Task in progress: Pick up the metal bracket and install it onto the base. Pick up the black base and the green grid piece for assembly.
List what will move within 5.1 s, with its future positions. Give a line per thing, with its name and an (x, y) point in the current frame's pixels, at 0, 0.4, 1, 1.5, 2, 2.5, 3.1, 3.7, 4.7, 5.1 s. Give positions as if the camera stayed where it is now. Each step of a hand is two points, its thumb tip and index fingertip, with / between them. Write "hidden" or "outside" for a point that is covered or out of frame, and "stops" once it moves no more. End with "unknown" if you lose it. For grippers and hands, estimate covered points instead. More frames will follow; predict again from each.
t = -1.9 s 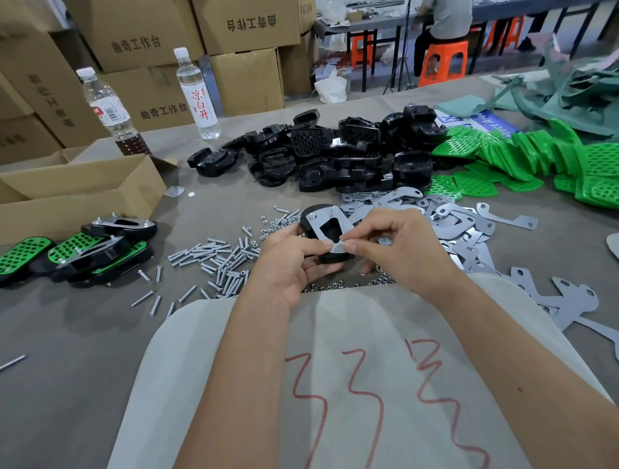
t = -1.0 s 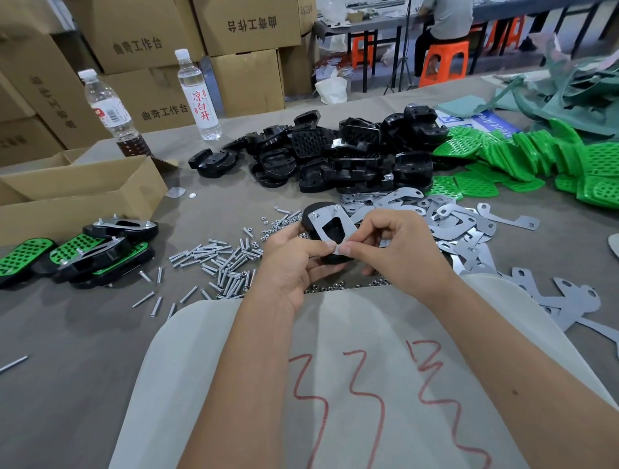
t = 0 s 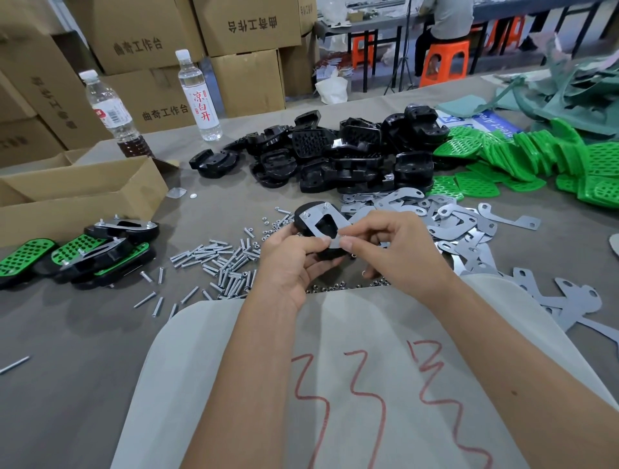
black base with two metal brackets fitted: (323, 227) (322, 225) (320, 227) (320, 230) (331, 217) (347, 202) (107, 233) (98, 230) stops
black plastic base: (414, 168) (414, 168) (414, 168) (414, 168) (414, 168) (414, 168) (414, 168) (392, 160) (428, 180) (406, 196)
green grid piece: hidden hidden hidden hidden hidden hidden hidden hidden (470, 175) (462, 147)
left hand: (329, 247)/(326, 226) (326, 243)/(322, 225) (326, 245)/(318, 222) (323, 240)/(323, 219) (349, 237)/(325, 226) (353, 232)/(335, 229) (123, 226)/(99, 235) (351, 213)/(355, 200) (410, 160)/(410, 182) (382, 193)/(383, 192)
right hand: (341, 239)/(343, 244) (372, 197)/(379, 257) (357, 218)/(368, 229) (343, 237)/(347, 244) (373, 220)/(381, 242) (373, 215)/(376, 241) (149, 242)/(125, 234) (385, 170)/(392, 157) (453, 186)/(498, 196) (464, 144)/(476, 144)

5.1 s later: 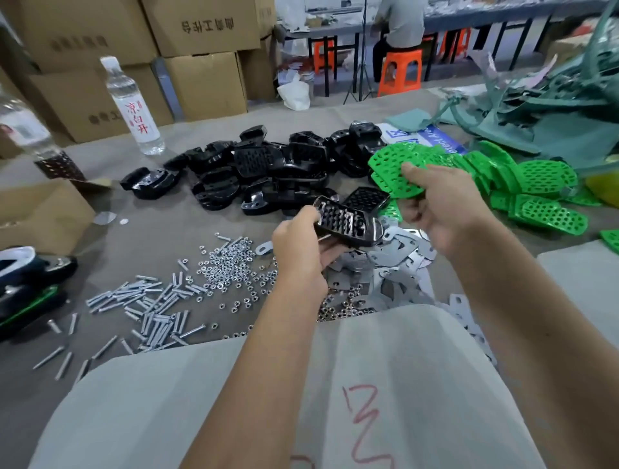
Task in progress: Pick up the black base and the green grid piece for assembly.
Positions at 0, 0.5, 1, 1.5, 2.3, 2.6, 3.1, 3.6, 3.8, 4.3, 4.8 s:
black plastic base: (345, 222) (273, 279) (271, 282) (251, 263) (253, 264) (256, 260) (275, 264) (278, 267) (280, 266) (277, 264) (272, 259)
green grid piece: (398, 171) (293, 231) (295, 242) (307, 229) (275, 275) (281, 266) (293, 264) (294, 267) (294, 267) (289, 264) (280, 257)
left hand: (320, 220)/(321, 219) (246, 230)/(246, 264) (233, 221)/(267, 245) (233, 235)/(241, 255) (248, 249)/(247, 250) (247, 246)/(246, 258) (254, 256)/(247, 266) (262, 255)/(254, 265) (258, 254)/(249, 272) (274, 261)/(252, 264) (263, 254)/(261, 250)
right hand: (399, 169)/(412, 168) (293, 228)/(292, 237) (295, 240)/(286, 242) (307, 230)/(315, 235) (272, 263)/(277, 245) (280, 255)/(286, 244) (279, 252)/(283, 243) (279, 259)/(286, 248) (278, 259)/(291, 247) (274, 261)/(285, 248) (288, 254)/(274, 247)

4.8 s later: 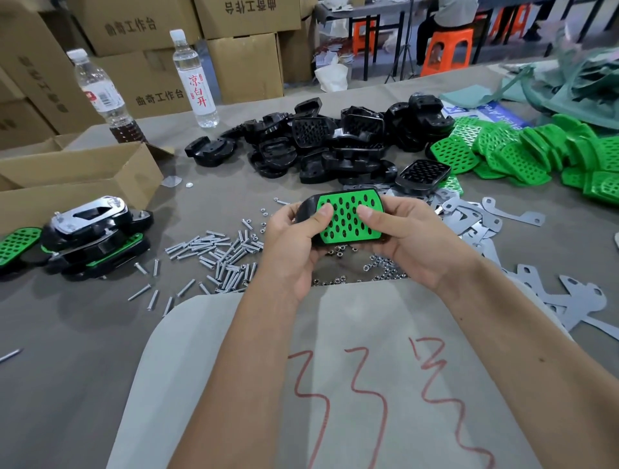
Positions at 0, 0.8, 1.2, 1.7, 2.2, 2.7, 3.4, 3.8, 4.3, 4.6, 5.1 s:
black plastic base: (340, 217) (330, 206) (332, 205) (334, 216) (340, 219) (342, 227) (274, 193) (184, 207) (249, 216) (291, 229) (295, 230)
green grid piece: (349, 216) (336, 204) (338, 203) (341, 215) (348, 218) (348, 226) (284, 193) (194, 205) (255, 221) (293, 238) (297, 239)
silver screw: hidden hidden hidden hidden hidden hidden hidden hidden (285, 211) (322, 208) (313, 218)
left hand: (333, 212)/(328, 210) (315, 202)/(310, 202) (339, 214)/(329, 203) (330, 209)/(331, 207) (324, 215)/(331, 208) (320, 232)/(324, 219) (275, 196)/(270, 199) (184, 204)/(177, 209) (248, 209)/(245, 208) (301, 223)/(300, 219) (308, 221)/(306, 219)
right hand: (361, 210)/(344, 205) (362, 211)/(345, 203) (367, 207)/(351, 195) (364, 210)/(346, 207) (368, 212)/(348, 205) (369, 219)/(357, 212) (319, 205)/(320, 199) (245, 270)/(253, 264) (297, 220)/(292, 217) (324, 217)/(320, 210) (322, 218)/(325, 229)

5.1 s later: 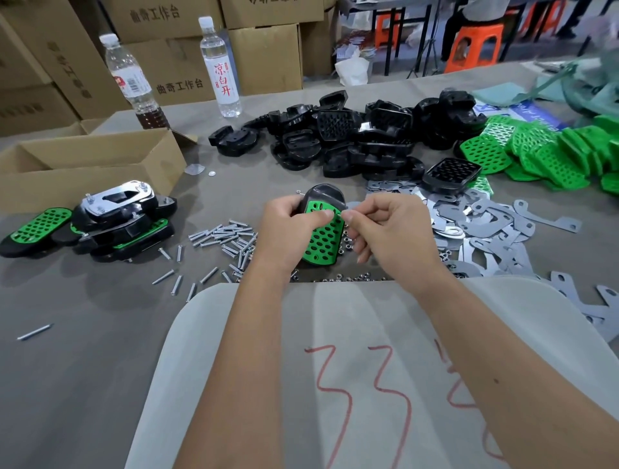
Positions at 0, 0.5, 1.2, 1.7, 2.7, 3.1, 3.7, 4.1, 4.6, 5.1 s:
black plastic base: (320, 223) (343, 211) (353, 221) (352, 223) (341, 214) (273, 200) (309, 198) (311, 196) (315, 197) (316, 208)
green grid piece: (322, 233) (342, 224) (352, 230) (350, 232) (340, 225) (279, 204) (315, 204) (317, 203) (321, 206) (320, 215)
silver screw: hidden hidden hidden (313, 246) (314, 250) (314, 251) (334, 218) (339, 216) hidden hidden
left hand: (334, 215)/(331, 213) (346, 198)/(354, 196) (297, 249)/(306, 249) (316, 208)/(319, 208) (338, 189)/(334, 197) (245, 180)/(251, 203) (316, 206)/(292, 189) (319, 202)/(299, 179) (322, 205)/(304, 182) (325, 211)/(303, 192)
right hand: (348, 213)/(350, 224) (356, 188)/(369, 203) (366, 192)/(373, 214) (362, 194)/(372, 216) (362, 190)/(362, 207) (314, 253)/(312, 244) (345, 216)/(337, 217) (341, 218)/(341, 219) (341, 218)/(347, 225) (340, 224)/(346, 231)

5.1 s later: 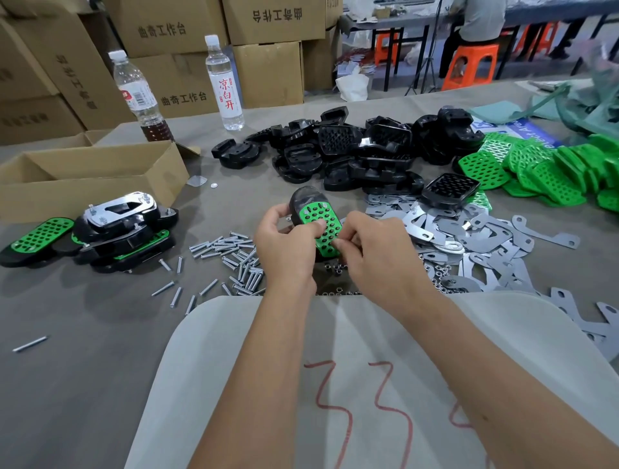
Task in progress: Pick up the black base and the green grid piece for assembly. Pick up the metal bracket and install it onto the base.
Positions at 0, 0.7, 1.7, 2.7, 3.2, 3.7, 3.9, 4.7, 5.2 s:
black plastic base: (317, 221) (334, 199) (337, 203) (329, 215) (345, 226) (346, 226) (347, 225) (352, 228) (356, 230)
green grid piece: (321, 228) (338, 205) (341, 208) hidden hidden hidden hidden hidden hidden
curved metal bracket: hidden hidden hidden hidden (418, 204) (405, 219) (392, 227) (388, 227) (372, 233)
left hand: (326, 224)/(304, 205) (337, 207)/(318, 189) (342, 226)/(334, 203) (329, 210)/(334, 205) (347, 223)/(356, 214) (349, 224)/(356, 214) (351, 221)/(357, 216) (354, 222)/(367, 219) (364, 222)/(373, 220)
right hand: (341, 238)/(347, 245) (348, 213)/(355, 219) (351, 226)/(366, 219) (411, 232)/(424, 225) (436, 197)/(435, 203) (406, 203)/(421, 225) (391, 223)/(410, 232) (392, 209)/(392, 200) (374, 222)/(380, 221)

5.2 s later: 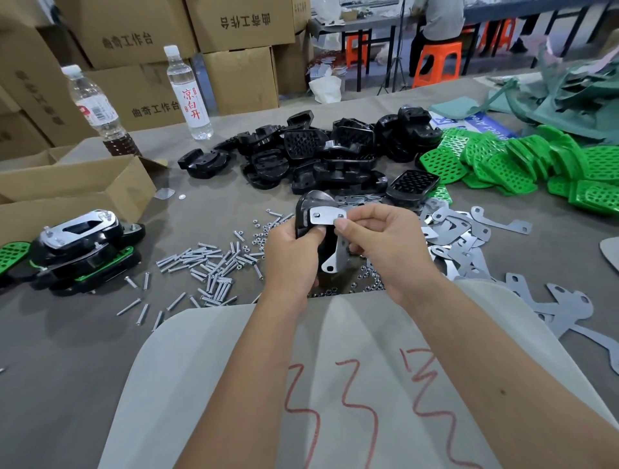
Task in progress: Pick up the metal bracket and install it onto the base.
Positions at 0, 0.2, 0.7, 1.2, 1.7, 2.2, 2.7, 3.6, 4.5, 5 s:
black plastic base: (319, 232) (318, 231) (327, 233) (323, 236) (323, 227) (330, 230) (329, 226) (337, 191) (413, 183) (418, 189)
curved metal bracket: (336, 234) (335, 234) (341, 234) (336, 236) (335, 230) (339, 235) (340, 231) (349, 194) (421, 179) (429, 184)
curved metal bracket: hidden hidden hidden hidden hidden hidden hidden hidden (337, 216) (303, 227)
left hand: (326, 224)/(335, 221) (321, 227)/(332, 225) (335, 247)/(338, 230) (332, 243)/(335, 231) (337, 215)/(333, 215) (325, 219)/(323, 226) (323, 214)/(321, 224) (331, 223)/(329, 216) (339, 232)/(319, 224) (355, 209)/(357, 210)
right hand: (336, 223)/(343, 221) (336, 224)/(353, 223) (342, 222)/(358, 225) (335, 224)/(355, 233) (338, 221)/(333, 215) (342, 224)/(332, 222) (343, 220)/(336, 222) (346, 218)/(346, 193) (406, 197)/(408, 197) (415, 200)/(421, 200)

